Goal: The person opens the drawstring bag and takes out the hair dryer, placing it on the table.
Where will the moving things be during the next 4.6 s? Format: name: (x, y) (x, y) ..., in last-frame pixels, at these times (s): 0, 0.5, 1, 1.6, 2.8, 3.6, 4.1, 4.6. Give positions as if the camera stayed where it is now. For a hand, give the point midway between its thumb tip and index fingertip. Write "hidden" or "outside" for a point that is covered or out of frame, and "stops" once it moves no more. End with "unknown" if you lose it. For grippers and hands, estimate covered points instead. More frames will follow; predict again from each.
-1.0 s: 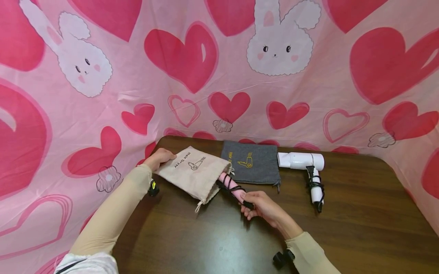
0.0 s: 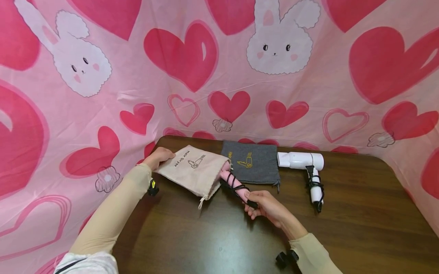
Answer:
pink hair dryer: (226, 175) (226, 173) (228, 172) (230, 171) (232, 170) (234, 169) (237, 168) (240, 167)
left hand: (173, 157) (172, 157) (172, 156) (171, 157) (168, 158) (166, 157) (166, 156) (165, 154)
right hand: (244, 202) (246, 201) (248, 200) (249, 201) (252, 200) (253, 199) (256, 197) (258, 195)

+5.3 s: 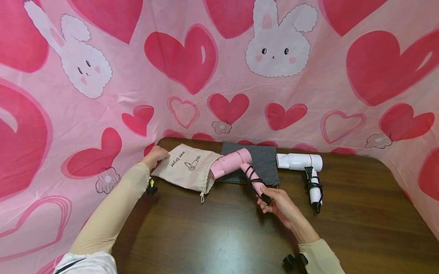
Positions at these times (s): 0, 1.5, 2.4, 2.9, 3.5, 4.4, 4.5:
beige drawstring bag: (188, 167) (188, 167) (189, 163) (188, 163) (188, 162) (189, 156) (189, 156)
pink hair dryer: (244, 167) (252, 167) (255, 169) (255, 170) (254, 171) (257, 174) (257, 174)
left hand: (167, 157) (160, 166) (196, 169) (197, 172) (196, 168) (198, 158) (198, 157)
right hand: (260, 194) (267, 194) (266, 197) (266, 198) (263, 202) (256, 206) (256, 207)

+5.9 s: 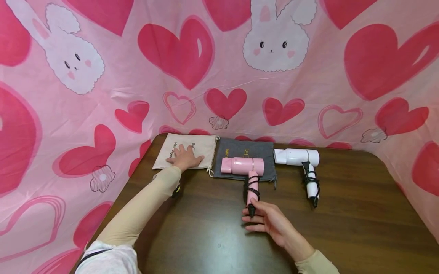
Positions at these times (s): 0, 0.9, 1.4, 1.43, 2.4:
right hand: (250, 205) (249, 213) (249, 218) (249, 218) (261, 220)

